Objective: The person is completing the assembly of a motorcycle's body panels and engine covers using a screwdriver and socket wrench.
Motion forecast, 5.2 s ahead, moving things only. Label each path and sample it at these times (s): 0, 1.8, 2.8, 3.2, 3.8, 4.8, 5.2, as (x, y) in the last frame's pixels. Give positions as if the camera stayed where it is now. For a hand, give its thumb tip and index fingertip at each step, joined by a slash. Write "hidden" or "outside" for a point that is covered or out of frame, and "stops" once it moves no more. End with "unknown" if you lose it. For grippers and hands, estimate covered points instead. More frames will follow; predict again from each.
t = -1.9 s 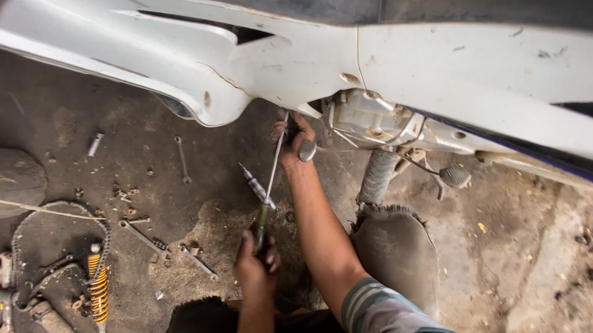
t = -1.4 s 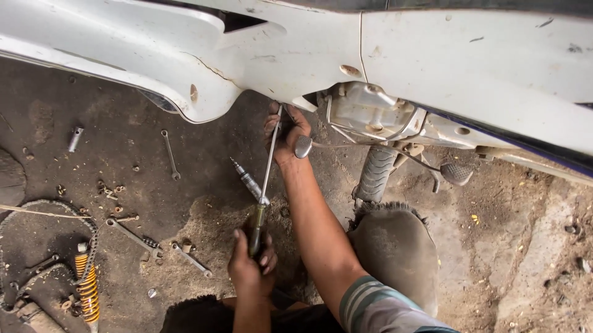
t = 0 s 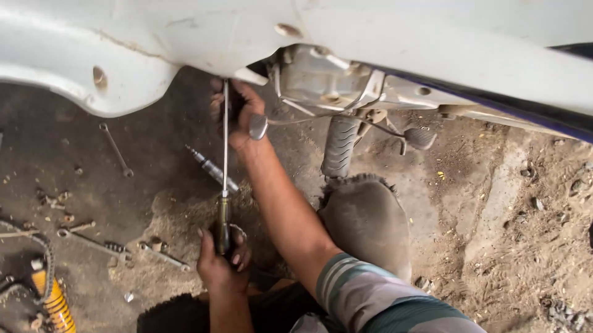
long screwdriver with olive handle: (225, 178) (146, 264) (252, 123) (265, 124) (263, 101) (258, 97) (274, 98)
left hand: (205, 228)/(222, 229) (112, 323)/(117, 299) (326, 143)/(315, 141) (316, 138)/(311, 131) (270, 114)/(265, 114) (290, 99)/(294, 104) (289, 103)/(288, 91)
right hand: (234, 78)/(213, 82) (205, 159)/(209, 164) (162, 95)/(139, 76) (163, 99)/(137, 75) (331, 126)/(329, 115) (334, 130)/(331, 110) (357, 119)/(354, 105)

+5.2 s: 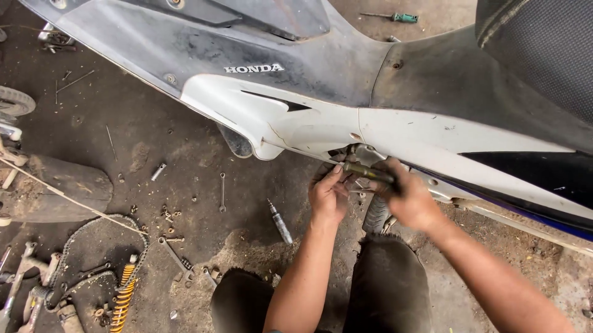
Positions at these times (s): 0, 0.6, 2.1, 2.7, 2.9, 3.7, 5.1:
long screwdriver with olive handle: (330, 162) (333, 162) (344, 166) (348, 183) (356, 179) (359, 175) (324, 186)
left hand: (338, 167)/(339, 161) (352, 164)/(349, 151) (347, 163)/(340, 150) (348, 165)/(345, 157) (348, 170)/(340, 149) (353, 171)/(345, 151) (311, 155)/(318, 161)
right hand: (374, 180)/(375, 175) (374, 187)/(374, 185) (368, 188)/(371, 185) (364, 198)/(370, 179) (378, 179)/(374, 172) (377, 183)/(383, 173) (361, 200)/(368, 189)

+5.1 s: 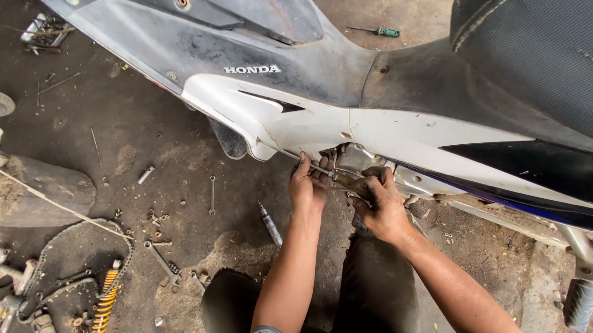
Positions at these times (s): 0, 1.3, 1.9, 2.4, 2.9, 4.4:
long screwdriver with olive handle: (322, 170) (275, 245) (280, 231) (309, 237) (294, 257) (294, 257)
silver impact driver: (270, 225) (270, 225) (270, 225) (270, 225) (273, 220) (320, 164)
left hand: (303, 156)/(309, 162) (265, 234)/(274, 240) (279, 233)/(286, 240) (306, 234)/(309, 245) (282, 225)/(274, 227) (317, 200)/(308, 184)
right hand: (350, 198)/(357, 186) (311, 214)/(316, 220) (296, 203)/(296, 209) (298, 186)/(303, 185) (280, 202)/(286, 195) (302, 167)/(299, 170)

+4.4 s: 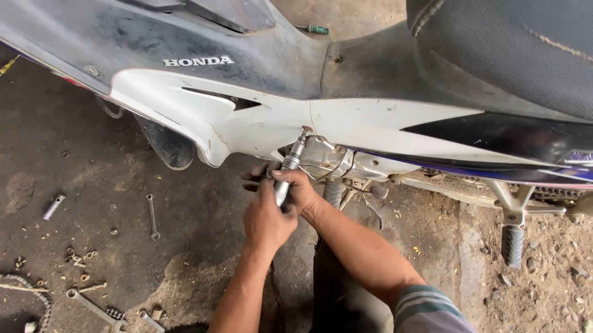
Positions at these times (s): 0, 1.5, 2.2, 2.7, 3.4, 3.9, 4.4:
silver impact driver: (290, 166) (293, 161) (292, 158) (288, 201) outside hidden outside
left hand: (291, 204)/(278, 189) (289, 211)/(278, 197) (291, 201)/(276, 173) (293, 238)/(281, 210) outside outside unknown
right hand: (272, 173)/(268, 176) (276, 166)/(286, 172) (309, 119)/(303, 123) (309, 155)/(295, 175) (475, 286)/(479, 297) outside outside

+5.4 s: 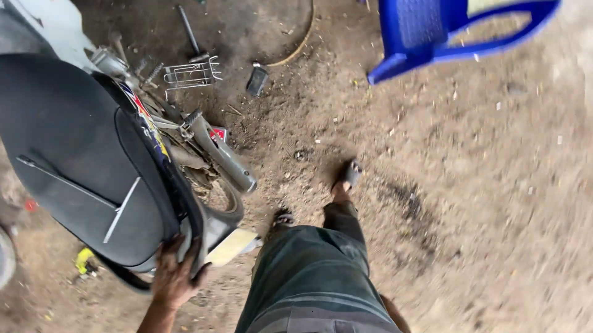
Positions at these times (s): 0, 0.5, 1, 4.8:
silver impact driver: (275, 177) (402, 66) (241, 19) (37, 275)
metal-handled hammer: (191, 36) (191, 36) (191, 36) outside
right hand: (371, 294)/(373, 301) (390, 34)/(385, 45) (223, 5)/(227, 14) (5, 244)/(31, 245)

